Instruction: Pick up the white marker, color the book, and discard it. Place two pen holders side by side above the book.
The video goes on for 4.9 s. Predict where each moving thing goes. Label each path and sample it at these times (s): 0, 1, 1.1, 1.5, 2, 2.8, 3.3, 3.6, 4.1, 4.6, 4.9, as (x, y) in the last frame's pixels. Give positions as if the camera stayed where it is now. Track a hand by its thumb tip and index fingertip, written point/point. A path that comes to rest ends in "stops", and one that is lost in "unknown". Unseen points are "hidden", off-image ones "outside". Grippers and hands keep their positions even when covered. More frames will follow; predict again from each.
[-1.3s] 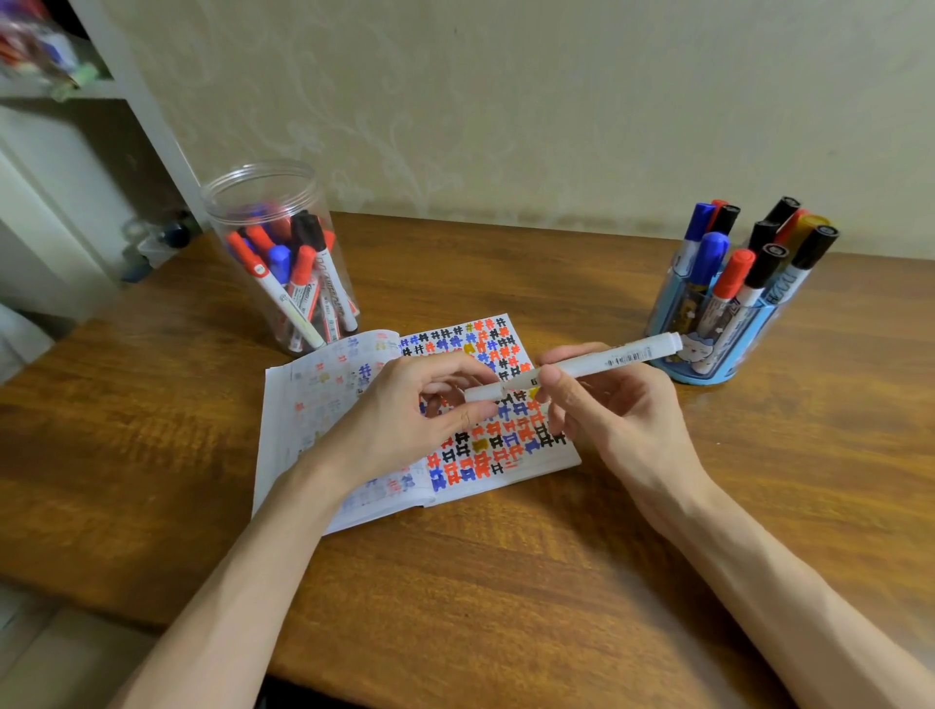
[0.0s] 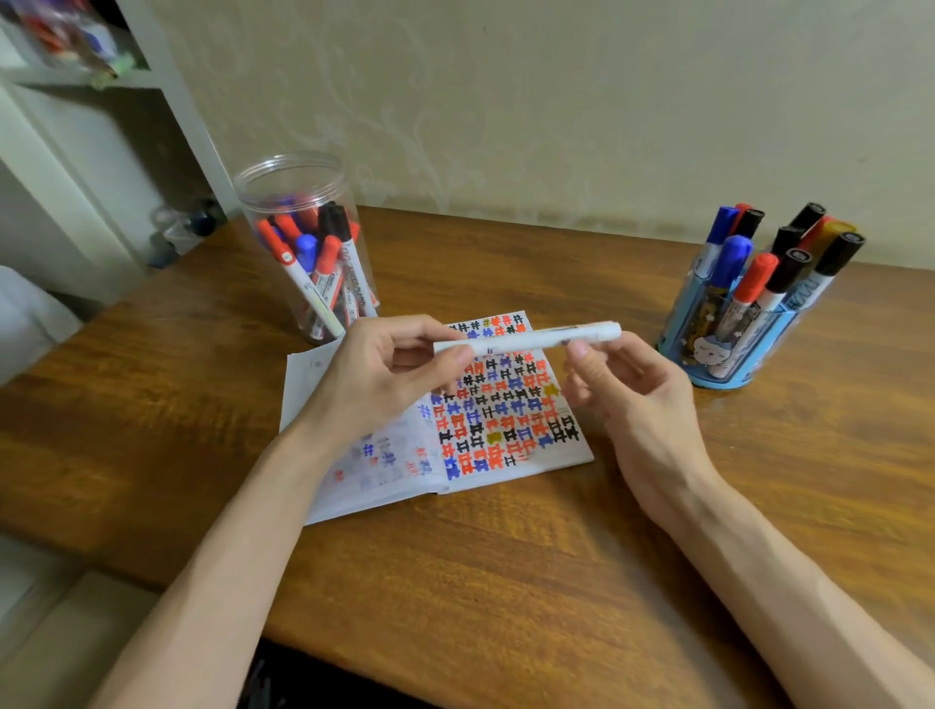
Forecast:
white marker: (527, 341) outside outside hidden hidden hidden hidden hidden hidden hidden hidden
clear plastic jar of markers: (311, 251) (311, 251) (311, 251) (311, 251) (311, 251) (311, 251) (311, 251) (311, 251) (322, 249) (510, 248) (557, 252)
open book with colored characters: (434, 409) (434, 409) (434, 409) (434, 409) (434, 409) (454, 429) (493, 440) stops
left hand: (467, 354)/(475, 349) outside outside outside (273, 422)/(282, 402) (479, 446)/(499, 397) (443, 354)/(451, 322) (373, 307)/(335, 267) (372, 270)/(273, 206) (548, 275)/(470, 200) (593, 287)/(513, 195)
right hand: (573, 348)/(566, 349) (115, 538)/(91, 517) (89, 545)/(65, 528) (74, 552)/(54, 537) (354, 433)/(336, 419) (535, 408)/(533, 381) (564, 388)/(563, 362) (507, 379)/(514, 323) (392, 317)/(402, 260) (587, 334)/(619, 278) (655, 342)/(678, 324)

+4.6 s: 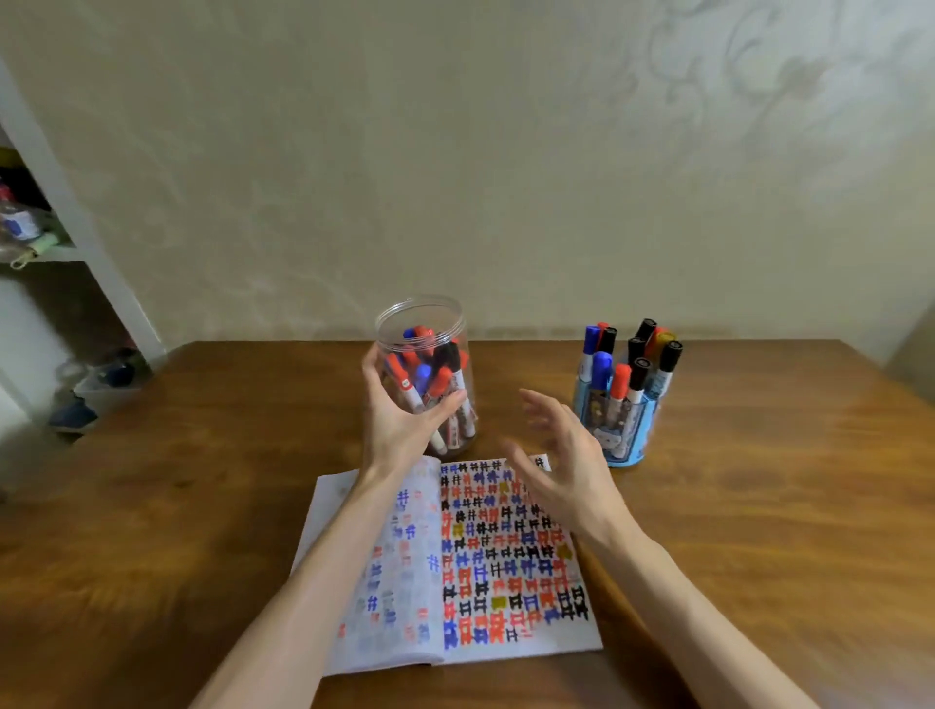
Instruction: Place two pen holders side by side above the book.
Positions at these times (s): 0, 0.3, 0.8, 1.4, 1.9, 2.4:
clear plastic jar of markers: (430, 377) (469, 376) (468, 376) (461, 370) stops
blue pen holder with markers: (618, 409) (618, 409) (617, 406) (552, 388) stops
left hand: (465, 396)/(391, 342) (503, 401)/(425, 335) (493, 416)/(430, 350) (486, 419)/(413, 351) (445, 477)/(425, 457) (480, 473)/(468, 442)
right hand: (505, 442)/(522, 390) (560, 440)/(574, 422) (590, 428)/(669, 402) (534, 415)/(595, 363) (508, 490)/(530, 459) (518, 478)/(529, 456)

